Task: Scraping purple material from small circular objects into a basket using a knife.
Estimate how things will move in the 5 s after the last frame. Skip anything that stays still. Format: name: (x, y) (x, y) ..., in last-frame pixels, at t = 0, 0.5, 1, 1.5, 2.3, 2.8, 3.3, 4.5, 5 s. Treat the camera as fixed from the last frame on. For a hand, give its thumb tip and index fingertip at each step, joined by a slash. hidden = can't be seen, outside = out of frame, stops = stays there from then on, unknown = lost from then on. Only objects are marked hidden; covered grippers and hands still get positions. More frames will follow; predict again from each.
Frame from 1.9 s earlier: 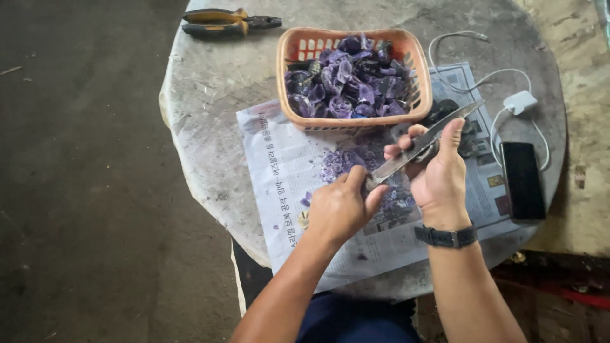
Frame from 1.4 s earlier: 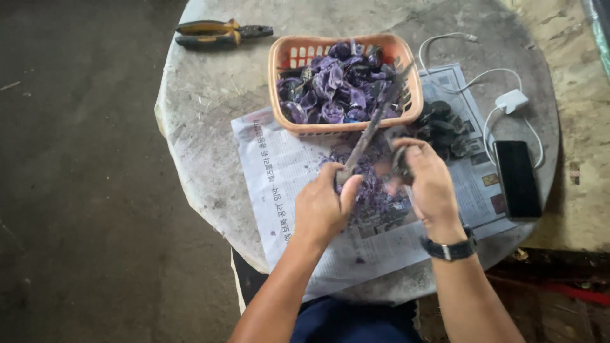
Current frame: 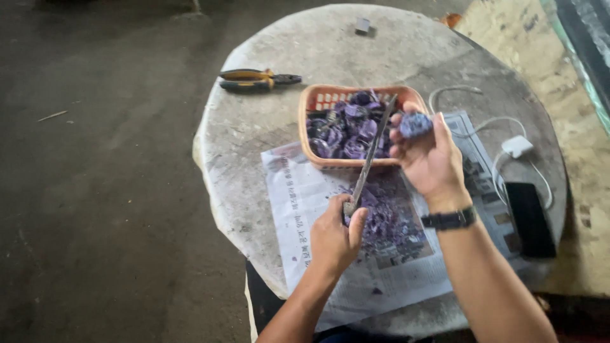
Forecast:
long steel knife: (371, 156) (435, 191) (444, 198) (437, 189) (439, 192) (426, 174) (433, 183) (424, 176) (431, 185)
dark round disc with purple coating: (415, 125) (420, 180) (429, 184) (425, 187) (414, 189) (415, 193) (413, 188) (417, 191) (418, 183)
left hand: (364, 210)/(352, 199) (396, 234)/(383, 215) (399, 235)/(385, 219) (397, 229)/(380, 214) (397, 230)/(382, 216) (390, 221)/(375, 207) (395, 224)/(378, 211) (390, 222)/(375, 208) (394, 224)/(379, 211)
right hand: (438, 114)/(409, 109) (443, 169)/(414, 163) (484, 191)/(425, 165) (474, 179)/(424, 177) (462, 177)/(405, 173) (455, 174)/(405, 178) (451, 175)/(402, 178) (455, 176)/(404, 169) (452, 174)/(410, 167)

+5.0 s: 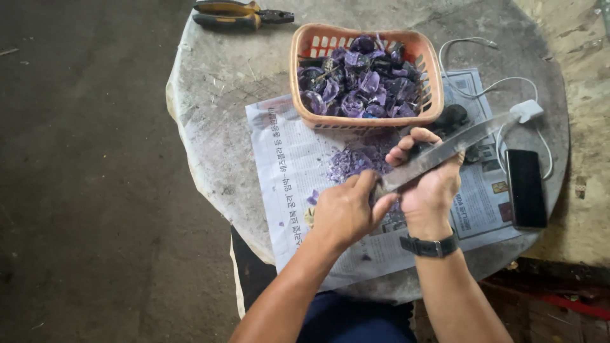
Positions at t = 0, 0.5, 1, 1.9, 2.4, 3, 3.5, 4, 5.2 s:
long steel knife: (438, 155) (446, 158) (447, 160) (443, 157) (457, 170) (412, 128) (433, 145) (434, 151) (444, 153)
dark round disc with purple coating: (423, 152) (424, 152) (426, 153) (429, 154) (435, 158) (416, 149) (409, 149) (413, 153) (422, 158)
left hand: (393, 198)/(376, 181) (393, 202)/(379, 182) (394, 202)/(380, 182) (398, 203)/(381, 188) (399, 213)/(383, 194) (379, 189)/(363, 176) (386, 196)/(372, 182) (394, 197)/(376, 188) (403, 199)/(376, 192)
right hand: (464, 143)/(415, 134) (469, 136)/(422, 135) (468, 136)/(421, 130) (475, 142)/(426, 132) (481, 148)/(433, 137) (436, 140)/(422, 145) (428, 144)/(401, 122) (466, 144)/(413, 135) (485, 148)/(424, 151)

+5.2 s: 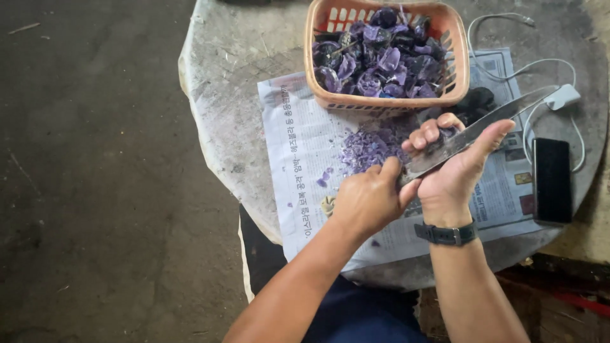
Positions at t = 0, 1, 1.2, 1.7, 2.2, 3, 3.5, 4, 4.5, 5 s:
long steel knife: (467, 137) (478, 140) (476, 143) (481, 141) (478, 144) (471, 128) (476, 137) (470, 128) (457, 122) (474, 136)
dark round disc with purple coating: (442, 141) (459, 142) (461, 143) (458, 144) (458, 142) (445, 143) (449, 146) (448, 141) (455, 141) (450, 145)
left hand: (418, 185)/(389, 176) (423, 186)/(396, 177) (420, 189)/(395, 176) (425, 186)/(396, 176) (426, 185)/(398, 177) (422, 179)/(400, 163) (414, 184)/(391, 167) (414, 176)/(392, 164) (412, 169)/(392, 155) (419, 177)/(394, 166)
right hand: (515, 130)/(445, 134) (530, 136)/(463, 135) (527, 137)/(463, 136) (528, 138)/(462, 140) (531, 139)/(454, 135) (482, 125)/(448, 105) (521, 140)/(441, 131) (516, 124)/(441, 132) (491, 125)/(449, 111) (508, 129)/(451, 125)

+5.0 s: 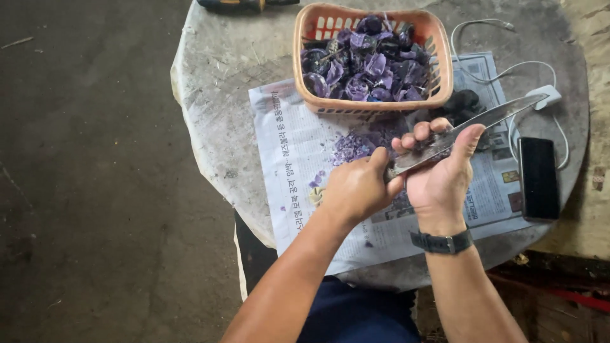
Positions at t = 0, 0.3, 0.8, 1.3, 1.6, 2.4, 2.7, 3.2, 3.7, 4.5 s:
long steel knife: (456, 137) (457, 135) (377, 135) (423, 113) (425, 120) (441, 139) (445, 135) (445, 143) (447, 143) (410, 127)
dark round disc with purple coating: (432, 146) (432, 148) (425, 146) (424, 131) (422, 134) (432, 143) (431, 142) (433, 141) (441, 145) (444, 153)
left hand: (405, 178)/(381, 168) (404, 179)/(383, 165) (377, 159)/(368, 156) (390, 165)/(374, 156) (392, 168)/(375, 158) (395, 182)/(378, 170) (395, 180)/(376, 167) (395, 184)/(379, 169) (398, 186)/(376, 173) (390, 170)/(370, 158)
right hand: (484, 129)/(433, 127) (480, 126)/(432, 125) (450, 133)/(418, 127) (437, 146)/(432, 106) (426, 139)/(420, 110) (481, 129)/(427, 125) (480, 126)/(433, 127) (489, 125)/(437, 106) (492, 129)/(441, 128) (481, 134)/(434, 124)

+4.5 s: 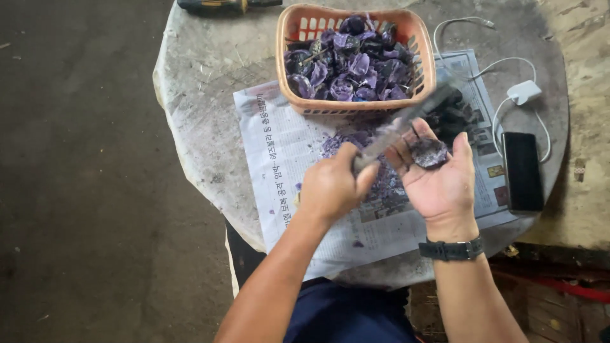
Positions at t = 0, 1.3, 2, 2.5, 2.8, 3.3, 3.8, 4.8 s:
long steel knife: (396, 129) (411, 141) (414, 142) (417, 138) (422, 135) (397, 118) (389, 107) (434, 136)
dark round disc with purple coating: (430, 153) (417, 153) (408, 152) (411, 148) (412, 151) (422, 153) (416, 149) (408, 129)
left hand: (378, 173)/(357, 161) (374, 179)/(365, 173) (373, 180)/(368, 172) (375, 178)/(367, 169) (378, 178)/(363, 169) (370, 165)/(355, 159) (370, 159)/(355, 154) (381, 182)/(367, 168)
right hand: (465, 134)/(419, 126) (414, 145)/(408, 134) (427, 143)/(407, 127) (429, 138)/(410, 128) (425, 137)/(406, 133) (456, 133)/(418, 118) (434, 122)/(414, 130) (481, 129)/(411, 106)

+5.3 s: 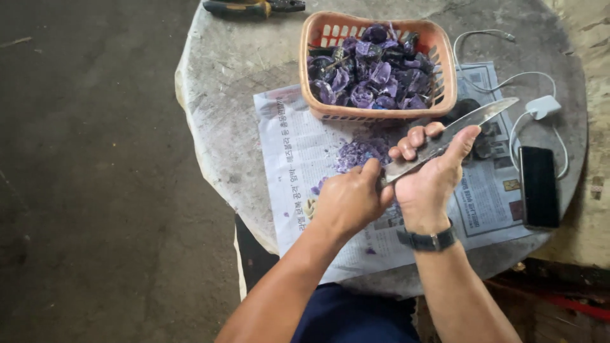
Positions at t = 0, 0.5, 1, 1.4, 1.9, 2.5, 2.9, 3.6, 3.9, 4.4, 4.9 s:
long steel knife: (442, 141) (454, 162) (455, 162) (456, 150) (397, 138) (360, 95) (349, 100) (455, 149) (448, 142) (451, 144) (436, 140)
dark round disc with purple coating: (430, 146) (438, 147) (438, 149) (442, 150) hidden hidden hidden hidden hidden hidden hidden
left hand: (392, 190)/(374, 177) (396, 196)/(374, 186) (391, 196)/(375, 186) (394, 190)/(376, 179) (388, 170)/(368, 163) (357, 153)/(350, 148) (354, 152)/(344, 149) (399, 194)/(385, 170) (399, 189)/(381, 168) (397, 191)/(382, 174) (396, 184)/(382, 169)
right hand: (482, 130)/(431, 134) (511, 156)/(438, 138) (513, 154)/(440, 149) (511, 141)/(446, 144) (448, 155)/(453, 130) (436, 75)/(438, 63) (369, 56)/(368, 39) (432, 131)/(406, 125) (432, 137)/(407, 122) (473, 145)/(435, 114) (471, 143)/(424, 128)

